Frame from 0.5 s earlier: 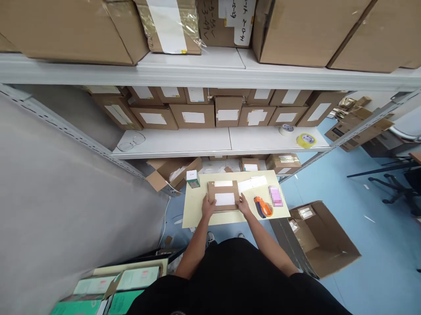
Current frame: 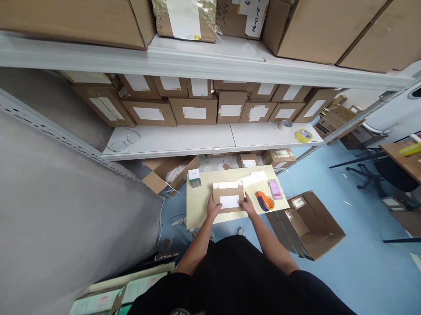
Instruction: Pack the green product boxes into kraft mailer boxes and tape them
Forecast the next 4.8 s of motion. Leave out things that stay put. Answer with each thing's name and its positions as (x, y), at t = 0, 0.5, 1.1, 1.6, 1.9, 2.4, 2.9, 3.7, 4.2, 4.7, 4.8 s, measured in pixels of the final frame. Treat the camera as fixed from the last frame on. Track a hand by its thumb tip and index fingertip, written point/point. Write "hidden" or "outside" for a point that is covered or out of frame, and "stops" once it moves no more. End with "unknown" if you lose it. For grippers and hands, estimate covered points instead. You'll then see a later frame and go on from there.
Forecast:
kraft mailer box: (228, 197) (230, 197) (229, 204) (231, 201) (233, 200) (242, 208) (231, 244) outside outside outside outside
right hand: (240, 201)/(243, 191) (246, 215)/(245, 198) (236, 206)/(232, 200) (239, 215)/(241, 196) (240, 207)/(241, 192) (244, 195)/(242, 195) (231, 227)/(223, 220) outside outside outside outside

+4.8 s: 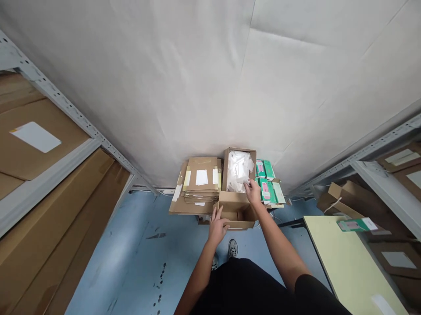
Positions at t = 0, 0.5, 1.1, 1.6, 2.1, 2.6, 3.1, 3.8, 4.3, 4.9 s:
kraft mailer box: (236, 212) (246, 211) (315, 238) (384, 278) (379, 261) (373, 257) (373, 257) (373, 257) (367, 259) (382, 264)
green product box: (357, 225) (357, 225) (357, 225) (357, 225) (357, 225) (357, 225) (352, 210) (367, 263) (352, 260) (358, 260)
white padding strips: (245, 182) (245, 214) (313, 242) (380, 279) (375, 260) (375, 259) (375, 259) hidden hidden hidden
left hand: (226, 227)/(229, 224) (236, 228)/(240, 225) (297, 243)/(299, 243) (355, 266)/(360, 270) (353, 252)/(359, 254) (352, 216)/(358, 204) (358, 206)/(364, 204) (375, 244)/(373, 239) (345, 248)/(353, 248) (351, 256)/(354, 259)
right hand: (246, 183)/(244, 181) (246, 224)/(246, 210) (339, 254)/(339, 242) (418, 312)/outside (391, 271)/(399, 267) (369, 224)/(372, 222) (365, 213)/(367, 213) (398, 277)/(410, 287) unknown

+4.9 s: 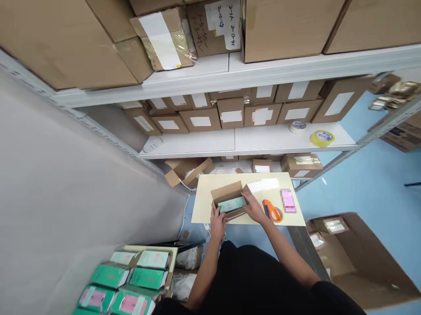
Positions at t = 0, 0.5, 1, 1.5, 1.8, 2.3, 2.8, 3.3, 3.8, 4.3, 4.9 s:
kraft mailer box: (230, 202) (222, 244) outside outside outside outside outside outside outside (228, 222) (227, 194)
green product box: (232, 205) (224, 240) outside outside outside outside outside outside (193, 291) (235, 219) (235, 198)
white padding strips: hidden hidden hidden hidden hidden outside outside outside outside (224, 225) (224, 196)
left hand: (226, 219)/(229, 216) (222, 267)/(224, 263) outside outside outside outside outside outside outside (224, 243)/(225, 234) (223, 208)/(225, 206)
right hand: (244, 205)/(241, 193) (235, 228)/(228, 217) outside outside outside outside outside outside outside (246, 227)/(241, 214) (242, 206)/(242, 193)

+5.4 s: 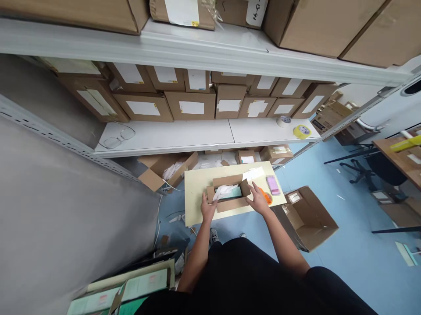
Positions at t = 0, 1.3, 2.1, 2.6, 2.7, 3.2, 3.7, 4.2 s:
kraft mailer box: (228, 193) (232, 189) (233, 190) (234, 192) (235, 194) (233, 195) (236, 198) (236, 198)
orange and blue tape dispenser: (266, 197) (266, 197) (260, 193) (258, 192) (259, 190) (242, 196) stops
left hand: (215, 200)/(203, 191) (220, 194)/(215, 177) (230, 198)/(226, 189) (229, 200)/(227, 190) (229, 201)/(228, 191) (227, 204)/(229, 192) (239, 188)/(239, 189) (235, 188)/(235, 190)
right hand: (247, 198)/(247, 185) (243, 194)/(245, 187) (265, 196)/(264, 194) (261, 196)/(261, 193) (262, 195)/(261, 192) (243, 201)/(244, 196) (244, 204)/(243, 196) (247, 198)/(249, 197)

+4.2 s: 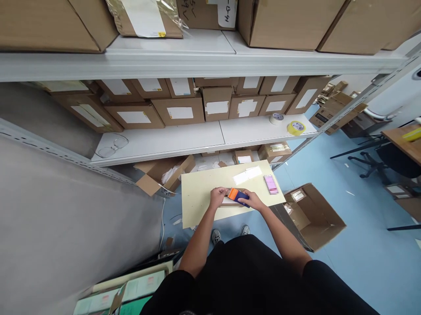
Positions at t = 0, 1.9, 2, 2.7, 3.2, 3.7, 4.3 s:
kraft mailer box: (228, 199) (244, 200) (245, 200) (221, 199) (239, 200) (231, 199) (225, 204)
orange and blue tape dispenser: (237, 197) (262, 199) (270, 199) (228, 195) (245, 197) (252, 198) (221, 202)
left hand: (227, 189)/(228, 191) (234, 195)/(230, 194) (235, 195)/(230, 194) (210, 190)/(210, 191) (232, 192)/(230, 192) (222, 190)/(224, 191) (211, 196)/(212, 195)
right hand: (239, 199)/(242, 197) (263, 199)/(268, 198) (270, 199)/(276, 199) (233, 193)/(235, 189) (247, 198)/(253, 195) (252, 198)/(258, 199) (219, 202)/(226, 197)

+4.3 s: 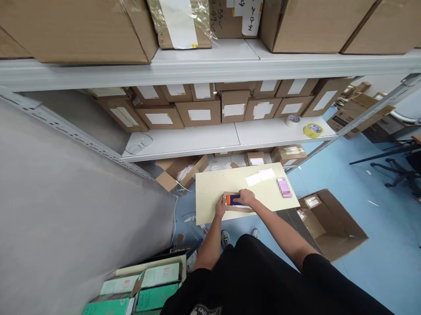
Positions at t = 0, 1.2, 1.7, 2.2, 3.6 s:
kraft mailer box: (237, 203) hidden (228, 200) (228, 197) (238, 182)
orange and blue tape dispenser: (234, 200) (228, 196) (252, 200) hidden (263, 196)
right hand: (233, 200)/(239, 197) (225, 198)/(234, 194) (251, 201)/(257, 200) unknown

